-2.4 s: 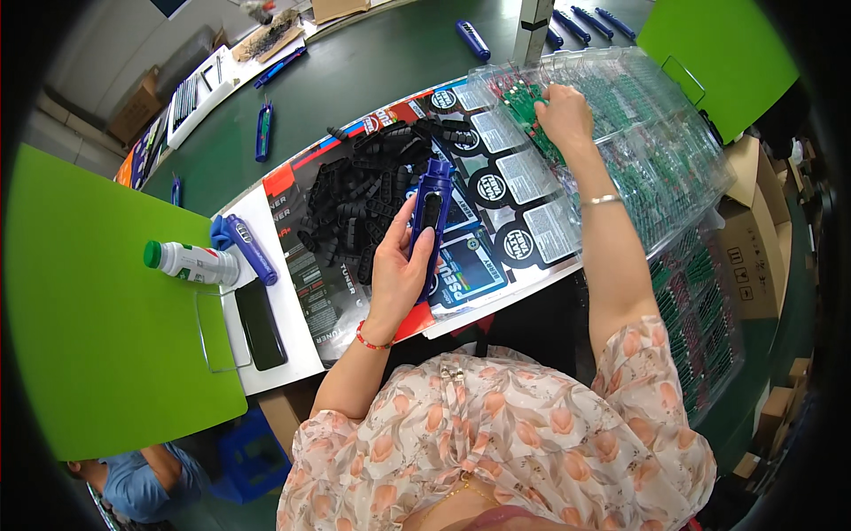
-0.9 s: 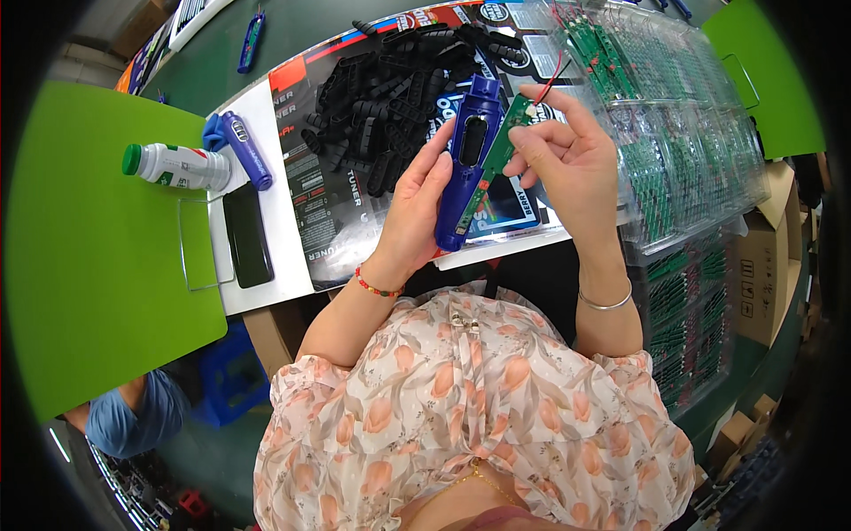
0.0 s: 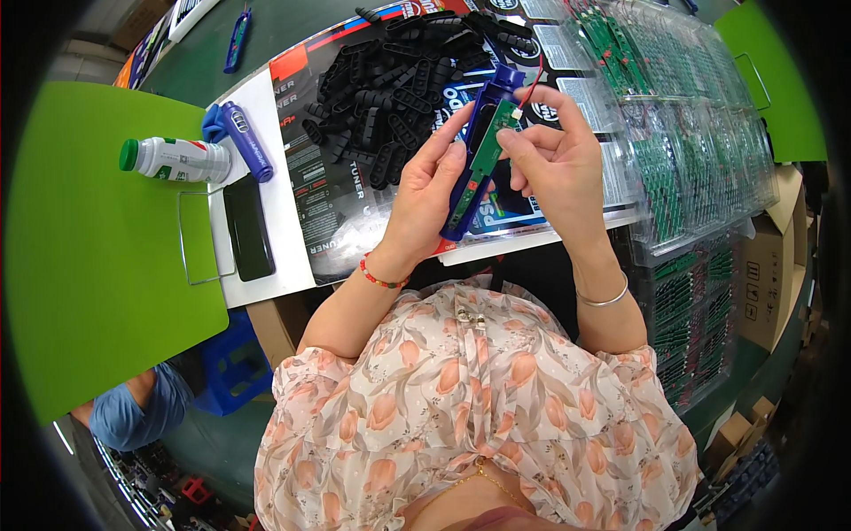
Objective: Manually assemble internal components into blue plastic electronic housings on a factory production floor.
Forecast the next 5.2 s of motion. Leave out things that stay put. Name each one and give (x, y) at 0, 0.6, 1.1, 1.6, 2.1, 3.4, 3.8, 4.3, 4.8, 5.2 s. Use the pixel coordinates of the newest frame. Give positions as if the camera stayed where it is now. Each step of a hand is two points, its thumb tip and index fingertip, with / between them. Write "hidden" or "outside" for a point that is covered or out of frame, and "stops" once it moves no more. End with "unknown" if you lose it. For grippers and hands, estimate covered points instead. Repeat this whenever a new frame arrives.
blue plastic housing: (479, 153) (475, 163) (472, 150) (477, 159) (459, 160) (444, 165) (451, 165) (438, 167) (434, 169) (444, 172)
green circuit board with wires: (487, 157) (482, 143) (480, 131) (477, 150) (454, 157) (436, 164) (442, 160) (399, 186) (403, 182) (423, 181)
left hand: (458, 146)/(467, 108) (470, 164)/(465, 122) (471, 160)/(457, 113) (478, 164)/(462, 111) (473, 169)/(461, 122) (462, 176)/(457, 123) (467, 174)/(454, 120) (432, 153)/(454, 122) (429, 149)/(459, 122) (440, 153)/(465, 128)
right hand: (504, 133)/(509, 104) (497, 138)/(501, 115) (484, 140)/(496, 108) (492, 111)/(505, 98) (476, 124)/(493, 94) (466, 123)/(481, 86) (475, 105)/(486, 92) (481, 124)/(481, 107) (477, 129)/(477, 109) (482, 136)/(483, 115)

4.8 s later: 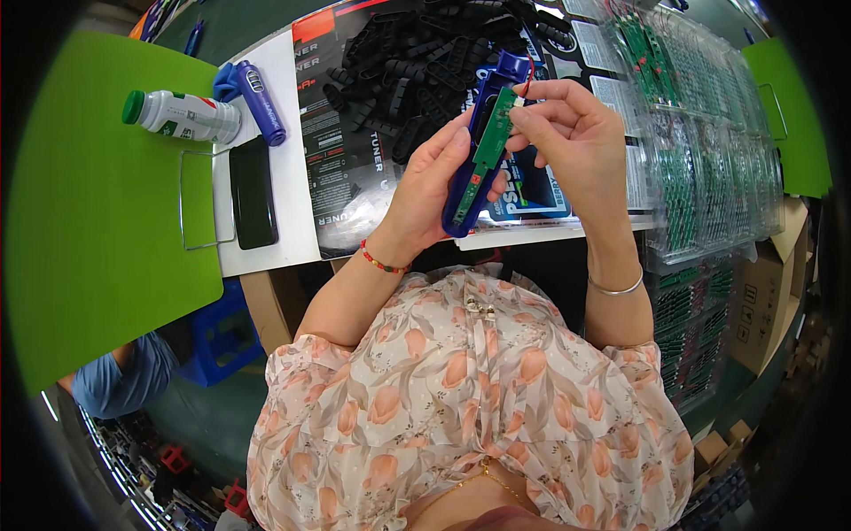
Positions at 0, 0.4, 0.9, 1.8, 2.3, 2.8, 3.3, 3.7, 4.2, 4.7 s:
blue plastic housing: (484, 146) (494, 151) (477, 98) outside stops
blue plastic housing: outside outside outside outside outside (517, 153) (533, 151) (533, 112) (519, 110) (496, 102)
green circuit board with wires: (488, 150) (521, 155) (508, 56) outside outside stops
green circuit board with wires: hidden hidden hidden hidden hidden hidden hidden hidden (662, 64) (589, 50)
black rubber button pad: hidden hidden hidden (506, 42) (559, 65) (527, 127) (536, 121) (525, 90) (509, 91) (500, 81)
left hand: (463, 128)/(493, 105) (473, 133)/(498, 112) (466, 112)/(455, 60) outside outside (487, 141)/(502, 102) (503, 142)/(514, 110) (499, 106)/(508, 81) (481, 105)/(496, 83) (466, 102)/(483, 77)
right hand: (516, 114)/(517, 94) (519, 122)/(521, 101) (522, 105)/(568, 50) (513, 47)/(509, 36) (557, 75)/(557, 53) (547, 122)/(552, 103) (546, 124)/(556, 103) (658, 34)/(655, 35) (654, 39)/(651, 39) (620, 39)/(629, 7)

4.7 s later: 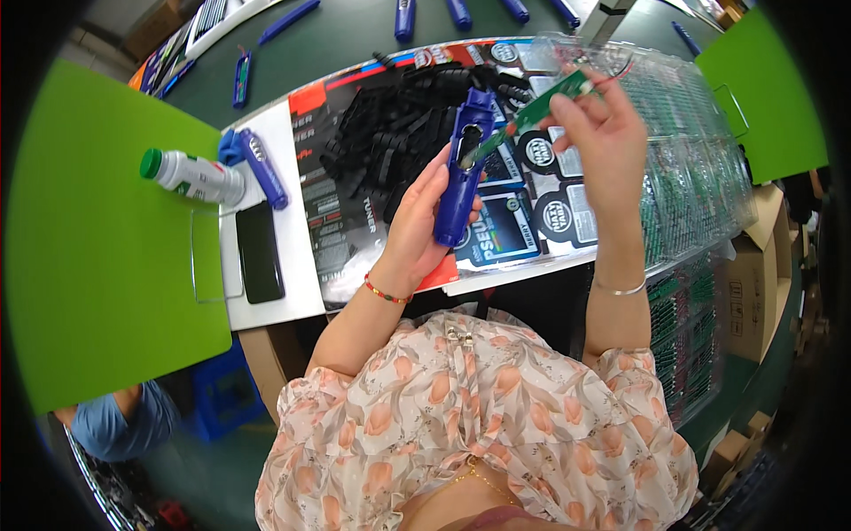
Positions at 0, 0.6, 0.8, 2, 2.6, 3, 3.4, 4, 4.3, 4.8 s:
blue plastic housing: (464, 167) (458, 175) (460, 174) (450, 157) (288, 46) (268, 51) stops
blue plastic housing: (404, 19) (404, 19) (404, 19) (404, 19) (404, 19) (343, 21) (395, 55) (474, 155) (480, 162) (479, 155)
green circuit board with wires: (529, 117) (473, 184) (469, 185) (450, 149) (289, 35) (269, 48) stops
black rubber button pad: hidden hidden hidden hidden hidden (489, 102) (503, 104) (476, 139) (480, 147) (472, 140)
left hand: (442, 166)/(455, 142) (441, 176)/(453, 148) (441, 177)/(452, 149) (442, 176)/(433, 143) (283, 61)/(276, 54) (354, 40)/(336, 27) (380, 68)/(390, 48) (453, 159)/(460, 134) (457, 166)/(463, 141) (453, 157)/(459, 134)
right hand: (560, 96)/(567, 64) (492, 162)/(493, 133) (490, 161)/(487, 135) (458, 158)/(490, 99) (491, 118)/(487, 105) (490, 123)/(486, 113) (498, 115)/(503, 92) (481, 136)/(492, 120) (485, 148)/(494, 139) (593, 70)/(595, 72)

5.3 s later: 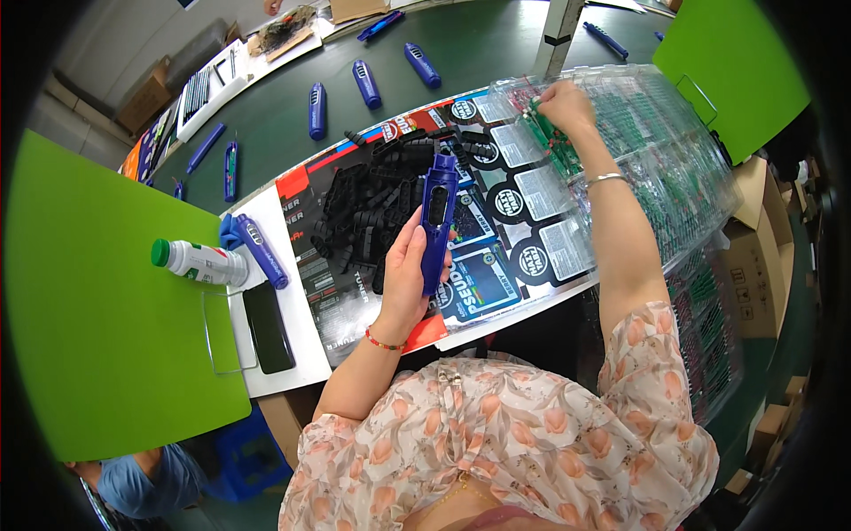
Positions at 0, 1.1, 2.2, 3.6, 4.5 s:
blue plastic housing: (437, 222) (422, 221) (434, 229) (255, 141) (255, 141)
blue plastic housing: (318, 110) (318, 110) (318, 110) (263, 132) (315, 149)
blue plastic housing: (366, 84) (366, 84) (366, 84) (366, 84) (458, 184)
blue plastic housing: (422, 65) hidden hidden (349, 86) (502, 169)
green circuit board with wires: (545, 125) (434, 230) (432, 229) (257, 139) (257, 139)
left hand: (422, 226)/(427, 202) (407, 225)/(421, 199) (421, 232)/(430, 205) (269, 153)/(258, 145) (311, 160)/(314, 145)
right hand: (551, 97)/(551, 87) (464, 204)/(462, 179) (457, 206)/(453, 185) (333, 112)/(345, 106) (501, 219)/(509, 206)

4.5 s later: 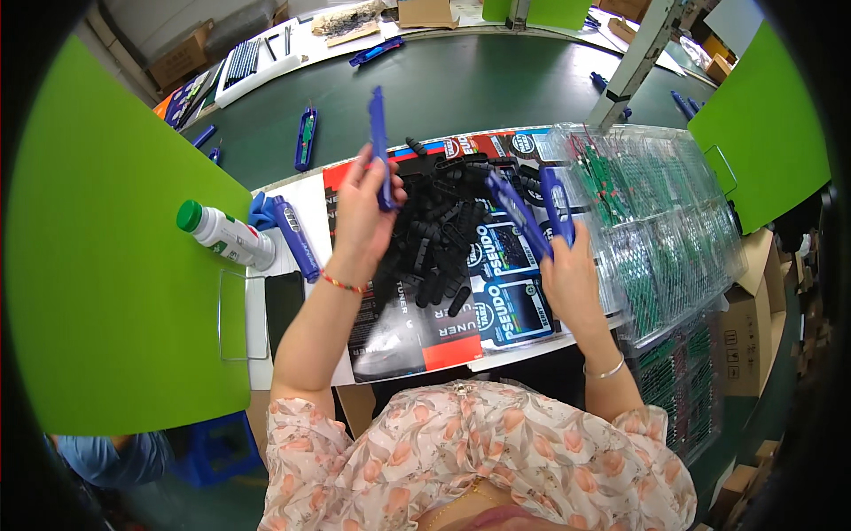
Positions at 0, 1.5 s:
blue plastic housing: (382, 149) (530, 282)
blue plastic housing: (520, 215) (519, 308)
left hand: (376, 159)/(377, 144) (471, 271)/(474, 241)
right hand: (545, 255)/(554, 244) (500, 246)/(507, 235)

